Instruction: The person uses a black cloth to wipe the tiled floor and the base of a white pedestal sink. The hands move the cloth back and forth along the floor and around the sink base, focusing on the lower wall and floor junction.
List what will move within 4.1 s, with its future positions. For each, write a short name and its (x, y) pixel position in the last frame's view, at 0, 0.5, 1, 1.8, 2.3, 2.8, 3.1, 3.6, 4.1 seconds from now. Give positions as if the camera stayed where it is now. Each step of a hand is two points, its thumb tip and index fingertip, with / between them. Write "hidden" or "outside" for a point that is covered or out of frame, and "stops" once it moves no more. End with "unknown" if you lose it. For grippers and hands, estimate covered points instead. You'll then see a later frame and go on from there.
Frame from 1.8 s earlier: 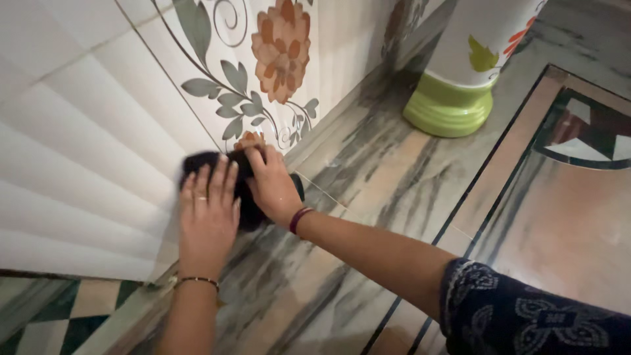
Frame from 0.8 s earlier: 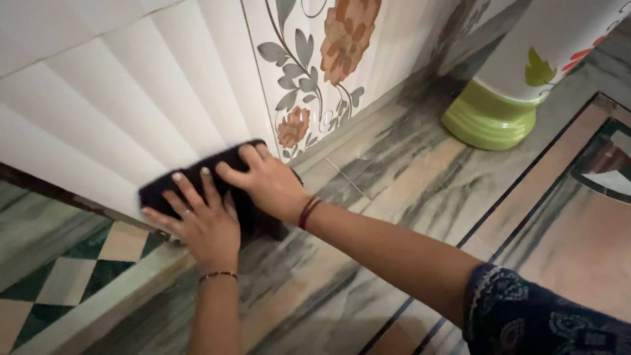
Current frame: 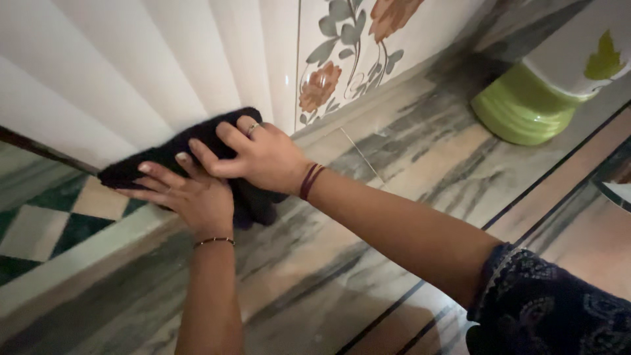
black cloth: (197, 163) (253, 192) (341, 167) (301, 201) (294, 245) (311, 187) (303, 125) (278, 154) (338, 90)
left hand: (204, 159)/(175, 161) (255, 184)/(216, 189) (346, 162)/(316, 149) (294, 209)/(278, 177) (274, 246)/(266, 223) (261, 171)/(258, 164) (267, 146)/(242, 121) (262, 166)/(269, 133) (316, 114)/(336, 86)
right hand: (229, 157)/(193, 152) (261, 188)/(238, 192) (348, 166)/(326, 144) (295, 208)/(290, 167) (291, 227)/(272, 213) (307, 150)/(302, 132) (274, 109)/(281, 91) (294, 128)/(272, 110) (370, 62)/(367, 43)

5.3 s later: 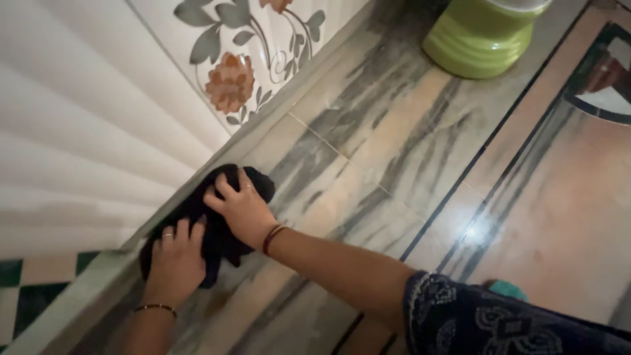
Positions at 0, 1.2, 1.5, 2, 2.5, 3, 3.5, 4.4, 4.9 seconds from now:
black cloth: (209, 225) (342, 107) (347, 144) (307, 249) (339, 209) (288, 166) (324, 121) (350, 173) (350, 154)
left hand: (197, 252)/(201, 218) (355, 125)/(344, 82) (350, 155)/(353, 119) (291, 238)/(309, 217) (307, 210)/(294, 198) (307, 185)/(285, 151) (349, 128)/(327, 96) (364, 196)/(359, 158) (382, 172)/(355, 135)
right hand: (223, 208)/(210, 191) (362, 78)/(349, 59) (366, 114)/(363, 96) (342, 221)/(335, 197) (368, 156)/(361, 131) (292, 170)/(285, 127) (336, 117)/(331, 82) (367, 179)/(370, 163) (368, 153)/(364, 113)

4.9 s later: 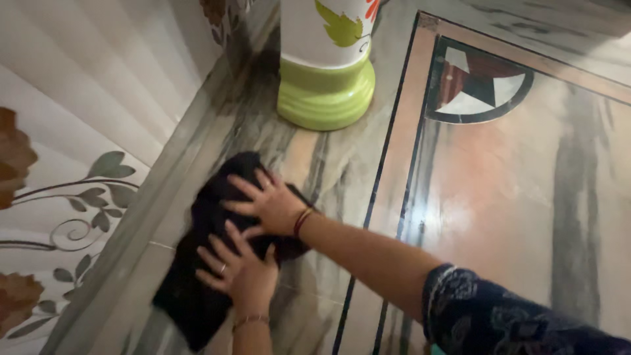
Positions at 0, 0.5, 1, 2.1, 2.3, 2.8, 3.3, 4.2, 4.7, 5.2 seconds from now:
black cloth: (229, 247) (251, 224) (273, 246) (331, 186) (347, 186) (305, 191) (278, 215) (303, 181) (264, 241) (311, 195)
left hand: (273, 247)/(228, 224) (298, 241)/(257, 203) (309, 270)/(274, 230) (371, 208)/(337, 167) (379, 218)/(361, 172) (315, 207)/(306, 165) (301, 240)/(274, 209) (320, 185)/(302, 158) (291, 242)/(257, 220) (328, 214)/(298, 178)
right hand: (246, 239)/(225, 202) (272, 215)/(259, 182) (285, 245)/(272, 208) (346, 183)/(343, 154) (364, 189)/(367, 159) (316, 194)/(322, 159) (296, 215)/(272, 185) (317, 185)/(326, 154) (285, 240)/(274, 206) (323, 195)/(304, 160)

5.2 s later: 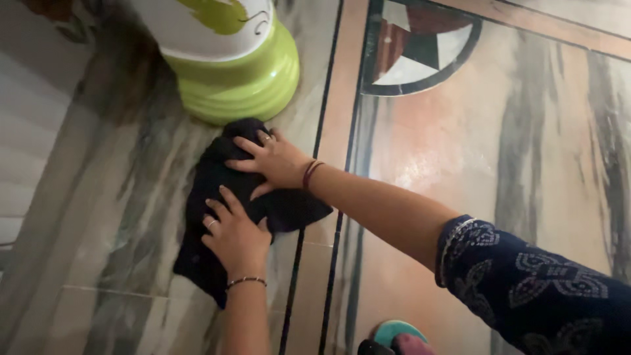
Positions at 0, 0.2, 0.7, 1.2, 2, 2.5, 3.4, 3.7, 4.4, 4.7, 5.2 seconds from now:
black cloth: (240, 202) (261, 194) (290, 215) (250, 317) (205, 249) (174, 212) (93, 347) (168, 327) (229, 349) outside outside
left hand: (263, 220)/(221, 186) (284, 212)/(246, 176) (304, 245)/(287, 199) (224, 331)/(212, 310) (233, 263)/(197, 244) (191, 216)/(161, 191) outside (187, 324)/(165, 339) (182, 333)/(180, 323) outside unknown
right hand: (253, 200)/(226, 163) (277, 190)/(254, 152) (316, 211)/(311, 177) (264, 318)/(254, 278) (247, 266)/(213, 235) (201, 234)/(186, 192) outside/(72, 353) (218, 331)/(153, 320) (224, 339)/(199, 320) outside unknown

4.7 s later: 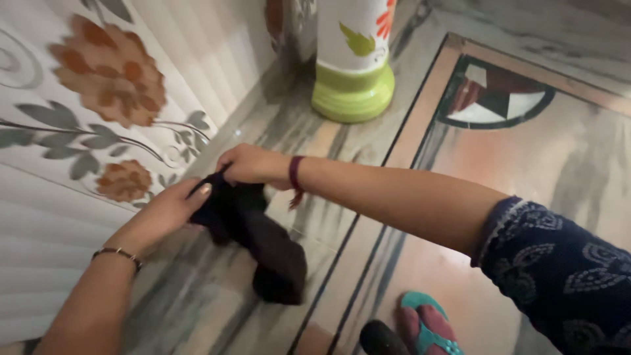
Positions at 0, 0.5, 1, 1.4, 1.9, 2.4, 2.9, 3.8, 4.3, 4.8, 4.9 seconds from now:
black cloth: (251, 229) (106, 217) (71, 212) (107, 197) (169, 184) (196, 190) (189, 223) (168, 235) (215, 188) (171, 257) (153, 280)
left hand: (208, 186)/(210, 199) (43, 172)/(27, 150) outside (105, 211)/(43, 197) (160, 178)/(147, 155) (201, 164)/(207, 134) (186, 203)/(194, 174) (179, 215)/(177, 189) (231, 170)/(223, 150) (193, 247)/(180, 226) (177, 273)/(163, 250)
right hand: (231, 182)/(219, 181) (21, 98)/(26, 93) (4, 202)/outside (61, 192)/(36, 153) (160, 159)/(173, 129) (213, 142)/(229, 124) (204, 183)/(211, 172) (182, 192)/(201, 168) (226, 142)/(239, 120) (181, 213)/(198, 182) (164, 236)/(182, 202)

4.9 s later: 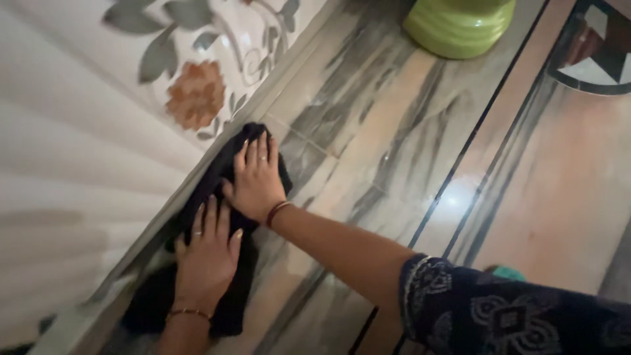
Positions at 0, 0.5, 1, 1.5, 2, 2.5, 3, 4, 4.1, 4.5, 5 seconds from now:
black cloth: (212, 237) (178, 305) (216, 251) (195, 276) (233, 289) (293, 225) (457, 105) outside outside outside outside
left hand: (240, 233)/(223, 202) (221, 300)/(201, 296) (250, 240)/(233, 206) (190, 264)/(162, 271) (215, 256)/(208, 262) (268, 188)/(265, 185) outside outside outside outside outside
right hand: (223, 184)/(246, 144) (186, 272)/(164, 267) (249, 193)/(234, 164) (196, 226)/(192, 195) (234, 256)/(233, 232) (302, 190)/(280, 133) (504, 26)/outside outside outside outside outside

